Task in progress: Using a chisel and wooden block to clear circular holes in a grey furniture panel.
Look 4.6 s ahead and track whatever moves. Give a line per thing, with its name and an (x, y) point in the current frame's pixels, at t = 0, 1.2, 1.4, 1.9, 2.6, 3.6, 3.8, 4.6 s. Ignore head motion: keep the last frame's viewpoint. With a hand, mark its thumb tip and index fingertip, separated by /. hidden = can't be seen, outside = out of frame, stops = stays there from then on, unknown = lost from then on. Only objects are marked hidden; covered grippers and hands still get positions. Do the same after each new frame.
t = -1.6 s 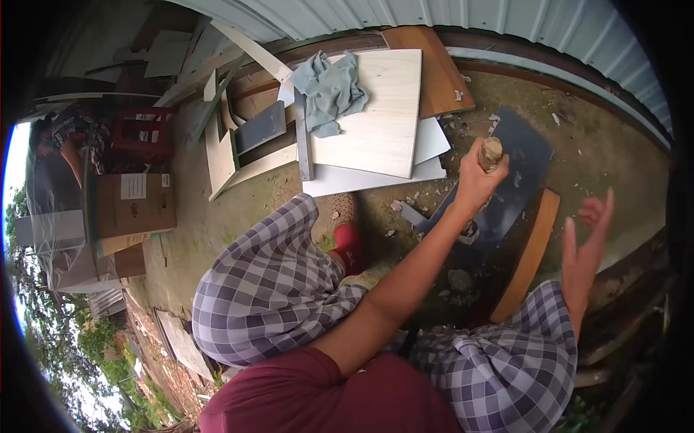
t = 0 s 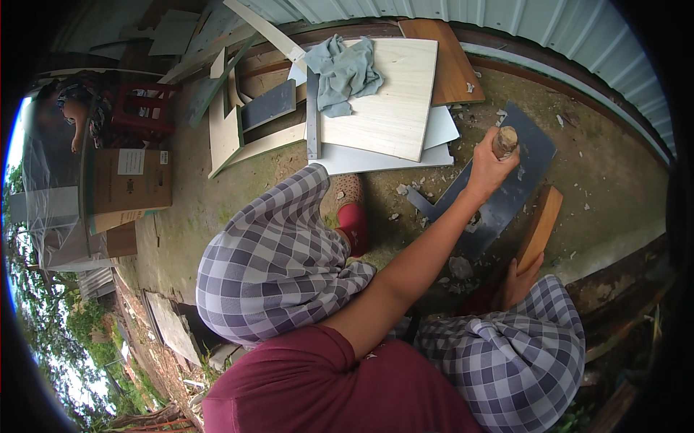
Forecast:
wooden-handled chisel: (502, 149) (500, 147) (497, 146) (459, 136) (460, 145) (472, 149) (474, 144) (479, 150)
left hand: (517, 149)/(508, 141) (515, 147)/(506, 136) (511, 146)/(501, 136) (474, 130)/(469, 132) (477, 136)/(471, 138) (488, 143)/(479, 141) (492, 144)/(481, 138) (495, 146)/(483, 140)
right hand: (517, 261)/(543, 251) (517, 261)/(544, 253) (514, 262)/(542, 253) (512, 260)/(534, 262) (512, 258)/(528, 260) (512, 262)/(529, 262) (511, 260)/(526, 259) (510, 251)/(528, 244)

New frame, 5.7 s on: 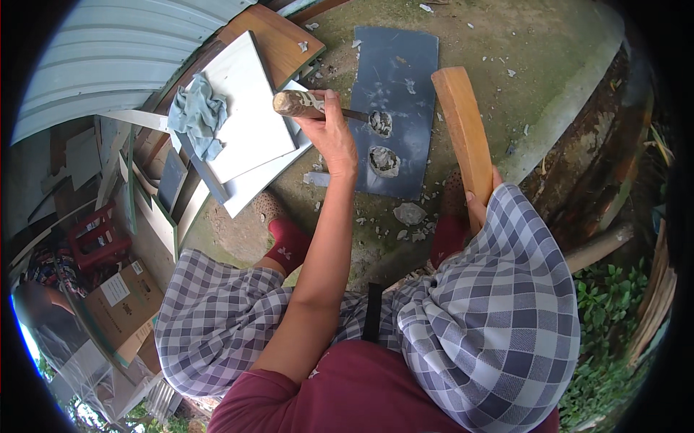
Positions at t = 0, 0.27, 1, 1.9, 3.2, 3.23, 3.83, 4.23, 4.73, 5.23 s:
wooden-handled chisel: (314, 107) (318, 107) (327, 98) (325, 92) (303, 104) (296, 107) (324, 96) (334, 101) (299, 104) (320, 103)
long wooden block: (468, 141) (471, 148) (470, 152) (463, 111) (462, 148) (452, 149) (456, 145) (476, 52) (457, 62) (490, 114)
left hand: (329, 92)/(316, 96) (331, 93)/(316, 95) (345, 84)/(320, 80) (339, 75)/(318, 77) (321, 84)/(307, 89) (319, 87)/(305, 92) (345, 81)/(328, 85) (356, 84)/(337, 84) (316, 86)/(313, 92) (333, 78)/(329, 91)
right hand: (472, 183)/(490, 155) (469, 188)/(487, 162) (458, 186)/(481, 166) (464, 166)/(488, 129) (465, 202)/(488, 171) (461, 202)/(483, 171) (463, 194)/(486, 162) (469, 97)/outside (471, 127)/(479, 36) (490, 192)/(512, 152)

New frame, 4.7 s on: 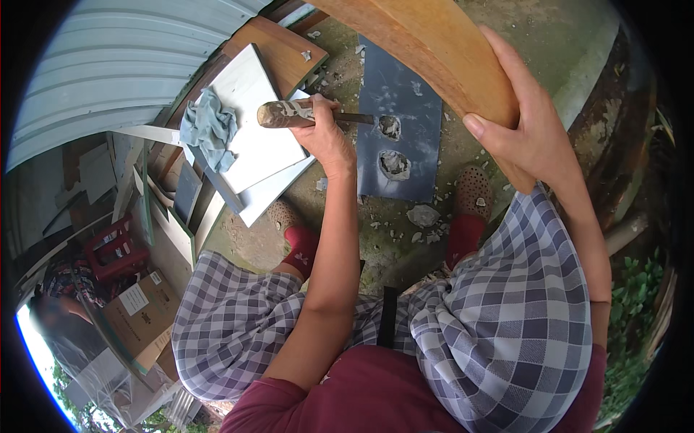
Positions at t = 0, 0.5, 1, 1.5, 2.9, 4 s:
wooden-handled chisel: (304, 114) (324, 111) (328, 108) (343, 75) (331, 87) (345, 83)
long wooden block: (450, 60) (493, 110) (485, 128) (474, 147) (490, 150) (473, 116)
left hand: (319, 95)/(316, 101) (334, 86)/(332, 99) (338, 86)/(338, 97) (372, 61)/(353, 63) (351, 73)/(346, 79) (366, 75)/(364, 81)
right hand: (470, 124)/(469, 31) (498, 190)/(519, 147) (488, 200)/(506, 166) (478, 194)/(492, 164) (491, 181)/(495, 166) (482, 165)/(497, 132)

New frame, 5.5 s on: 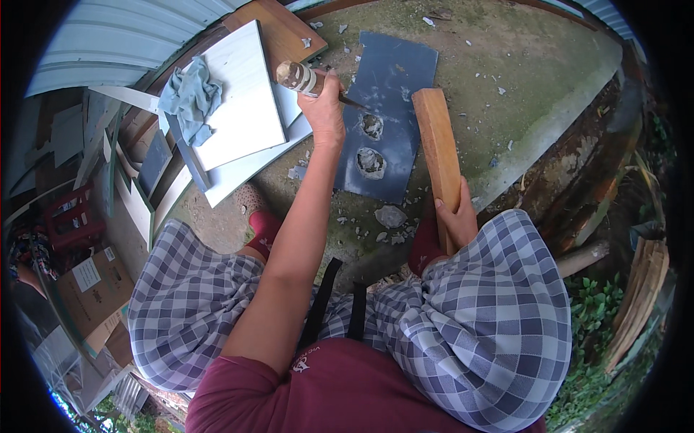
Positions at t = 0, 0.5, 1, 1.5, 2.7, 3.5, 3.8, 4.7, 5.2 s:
wooden-handled chisel: (312, 84) (315, 86) (327, 82) (333, 86) (301, 85) (318, 79) (320, 77) (325, 76) (342, 80)
long wooden block: (440, 157) (448, 158) (490, 78) (368, 65) (473, 87) (465, 79) (463, 87) (460, 86) (402, 62)
left hand: (335, 72)/(330, 77) (336, 72)/(332, 79) (352, 70)/(345, 74) (357, 69)/(342, 65) (318, 70)/(303, 72) (340, 70)/(313, 66) (343, 70)/(318, 66) (348, 71)/(325, 64) (370, 74)/(353, 64)
right hand: (439, 202)/(463, 176) (443, 197)/(461, 173) (484, 118)/(509, 65) (423, 127)/(415, 54) (463, 120)/(488, 69) (461, 125)/(492, 74) (456, 130)/(486, 79) (455, 128)/(483, 74) (442, 120)/(436, 28)

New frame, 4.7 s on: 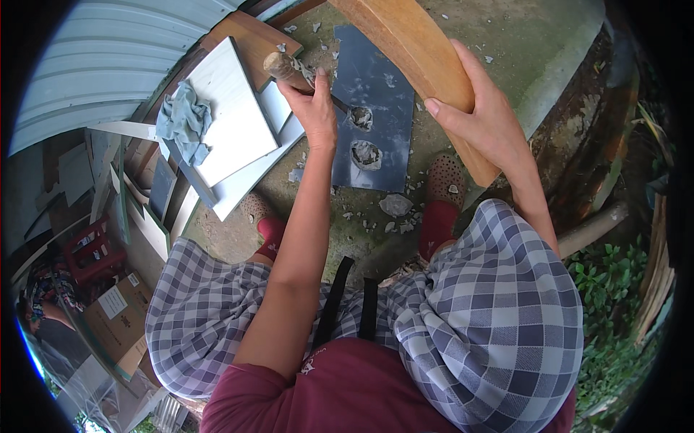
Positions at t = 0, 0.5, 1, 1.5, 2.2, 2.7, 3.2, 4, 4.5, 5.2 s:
wooden-handled chisel: (300, 78) (317, 79) (316, 85) (307, 93) (297, 87) (303, 85) (315, 76) (300, 85) (286, 95) (352, 90)
long wooden block: (428, 60) (346, 49) (345, 59) (334, 67) (462, 89) (452, 68) (329, 35) (450, 84) (511, 150) hidden
left hand: (321, 69)/(298, 67) (343, 67)/(325, 61) (339, 70)/(320, 61) (330, 71)/(314, 67) (319, 74)/(310, 77) (323, 73)/(314, 76) (340, 68)/(328, 65) (322, 75)/(312, 76) (298, 82)/(295, 86) (371, 91)/(351, 86)
right hand: (429, 104)/(451, 43) (399, 97)/(377, 5) (389, 106)/(370, 41) (377, 116)/(354, 43) (465, 119)/(483, 72) (439, 87)/(463, 15) (409, 105)/outside (453, 129)/(466, 63) (529, 180)/(554, 150) unknown

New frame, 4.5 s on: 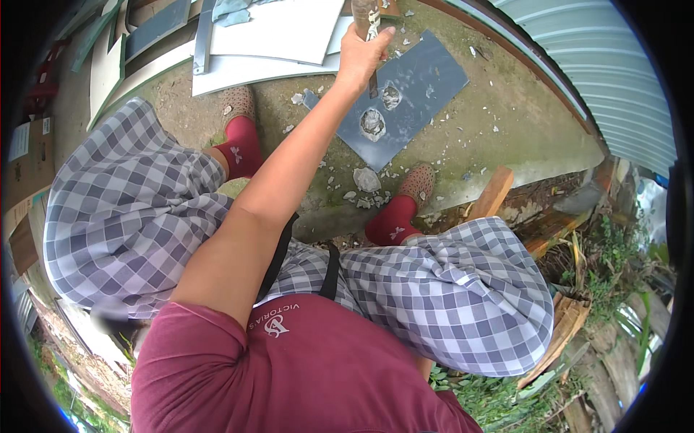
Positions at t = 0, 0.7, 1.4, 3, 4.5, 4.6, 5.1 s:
wooden-handled chisel: (369, 30) (412, 71) (409, 72) (422, 128) (428, 157) (428, 167) (428, 154)
long wooden block: (490, 197) (637, 219) (611, 147) (548, 114) (500, 177) (517, 183) (545, 208)
left hand: (393, 30)/(380, 30) (434, 84)/(408, 66) (430, 80)/(418, 72) (434, 136)/(427, 119) (440, 167)/(439, 151) (436, 174)/(439, 160) (436, 162)/(440, 148)

